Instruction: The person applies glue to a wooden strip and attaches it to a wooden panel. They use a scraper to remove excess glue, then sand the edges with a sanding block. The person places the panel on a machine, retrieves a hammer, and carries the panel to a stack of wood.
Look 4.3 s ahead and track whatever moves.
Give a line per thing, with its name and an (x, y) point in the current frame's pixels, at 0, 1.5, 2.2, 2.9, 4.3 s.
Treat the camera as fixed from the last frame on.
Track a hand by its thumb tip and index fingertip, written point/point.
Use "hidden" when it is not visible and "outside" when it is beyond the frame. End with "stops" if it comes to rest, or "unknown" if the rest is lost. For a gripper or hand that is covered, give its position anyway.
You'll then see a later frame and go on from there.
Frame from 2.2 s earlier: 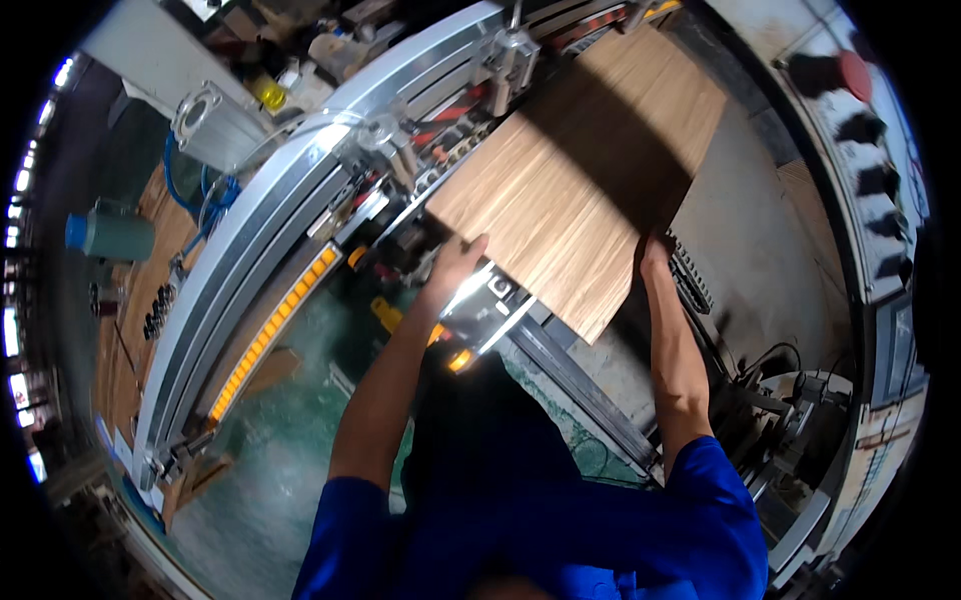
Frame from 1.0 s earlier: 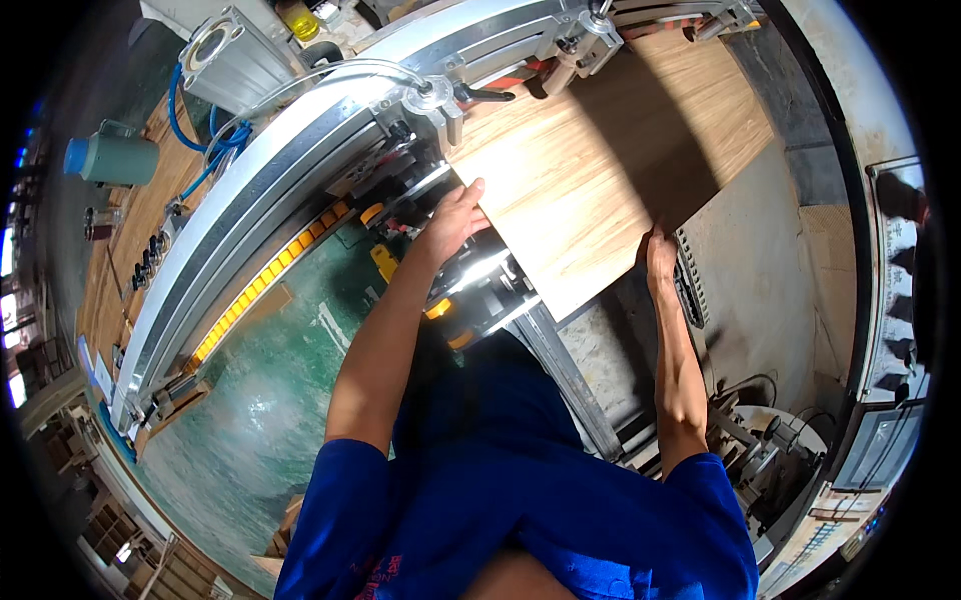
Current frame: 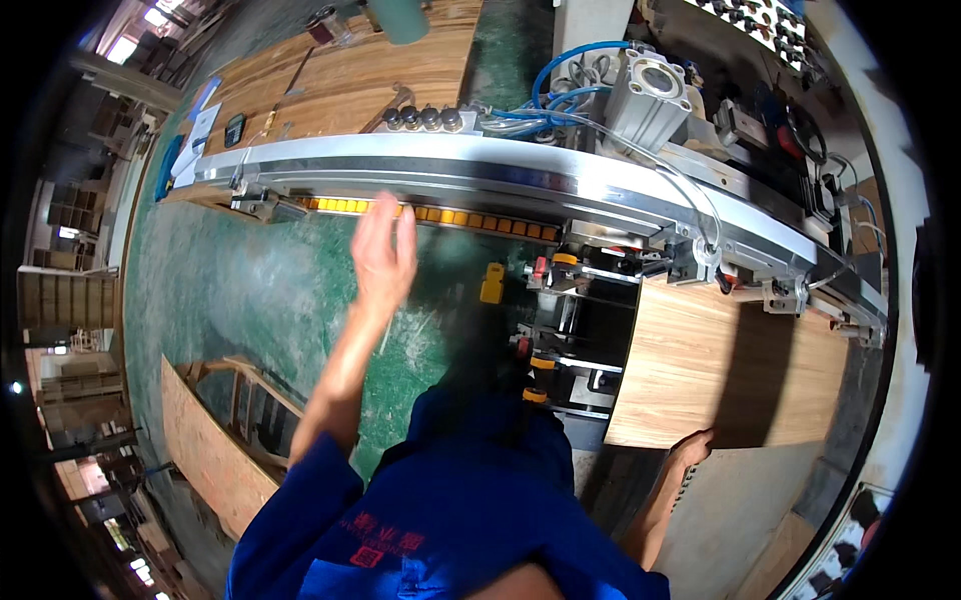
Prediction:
light wood-grain panel: (733, 367) (711, 364) (627, 344) (487, 310) (515, 315)
left hand: (416, 211)/(407, 203) (413, 114)/(391, 85) (447, 115)/(421, 92) (457, 114)/(445, 101) (440, 100)/(434, 80)
right hand: (713, 433)/(707, 434) (731, 420)/(728, 423) (665, 418)/(679, 427) (550, 406)/(535, 408) (570, 407)/(558, 412)

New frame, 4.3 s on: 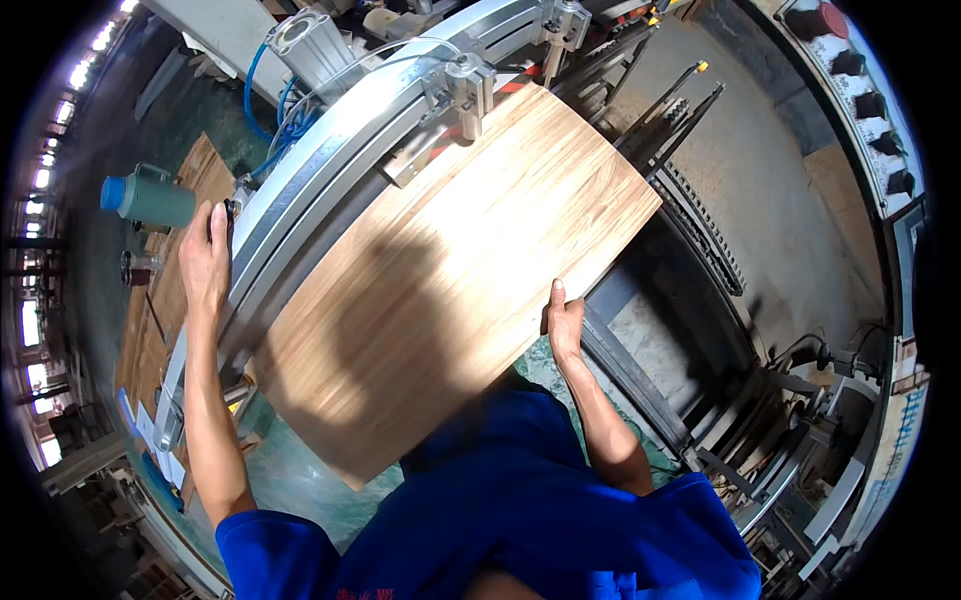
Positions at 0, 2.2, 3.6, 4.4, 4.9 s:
light wood-grain panel: (443, 277) (379, 376) (252, 546) (251, 539) (235, 528)
claw hammer with dark handle: hidden hidden (192, 336) (246, 277) (156, 392)
left hand: (220, 207)/(210, 204) (322, 483)/(332, 463) (254, 583)/(260, 578) (249, 581)/(257, 580) (246, 563)/(250, 561)
right hand: (556, 281)/(556, 296) (587, 276)/(577, 261) (237, 419)/(241, 416) (294, 278)/(306, 276) (198, 383)/(202, 376)

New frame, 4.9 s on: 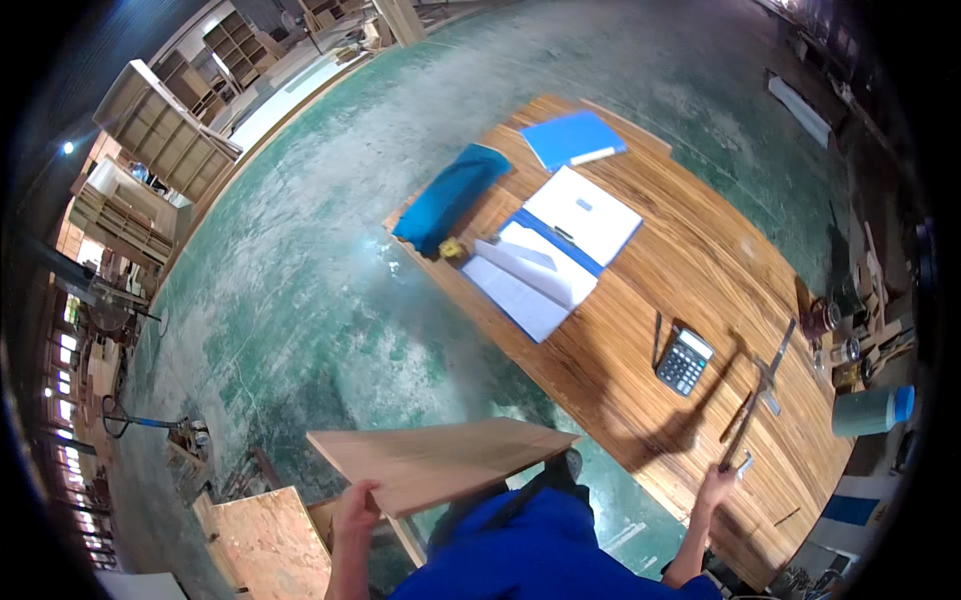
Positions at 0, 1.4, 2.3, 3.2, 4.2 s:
light wood-grain panel: (443, 457) (270, 248) (344, 77) (395, 9) outside
claw hammer with dark handle: (745, 421) (409, 136) (365, 31) outside outside
left hand: (373, 484)/(372, 473) (268, 246)/(270, 251) (310, 83)/(315, 84) (375, 9)/(376, 7) outside
right hand: (716, 463)/(720, 466) (449, 173)/(452, 178) (383, 59)/(387, 64) (419, 8)/(420, 9) outside

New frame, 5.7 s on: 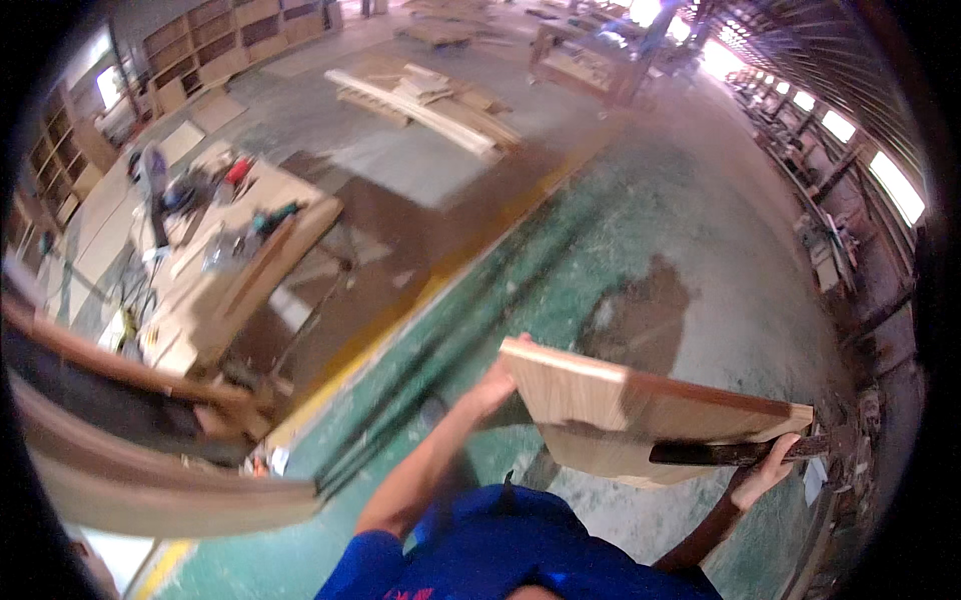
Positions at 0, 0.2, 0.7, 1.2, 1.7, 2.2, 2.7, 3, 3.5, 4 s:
light wood-grain panel: (638, 420) (610, 282) (500, 102) (436, 32) (389, 18) (343, 9) (330, 8) (322, 1) outside outside
claw hammer with dark handle: (746, 451) (735, 337) (592, 115) (501, 31) (439, 12) (380, 3) (361, 3) outside outside outside
left hand: (539, 354)/(541, 343) (500, 218)/(529, 235) (430, 97)/(443, 106) (387, 31)/(396, 38) (356, 17)/(362, 22) (316, 11)/(321, 15) (308, 9)/(311, 12) (303, 5)/(306, 6) outside outside
right hand: (793, 434)/(792, 421) (786, 303)/(789, 309) (612, 76)/(624, 90) (507, 6)/(519, 12) outside outside outside outside outside outside

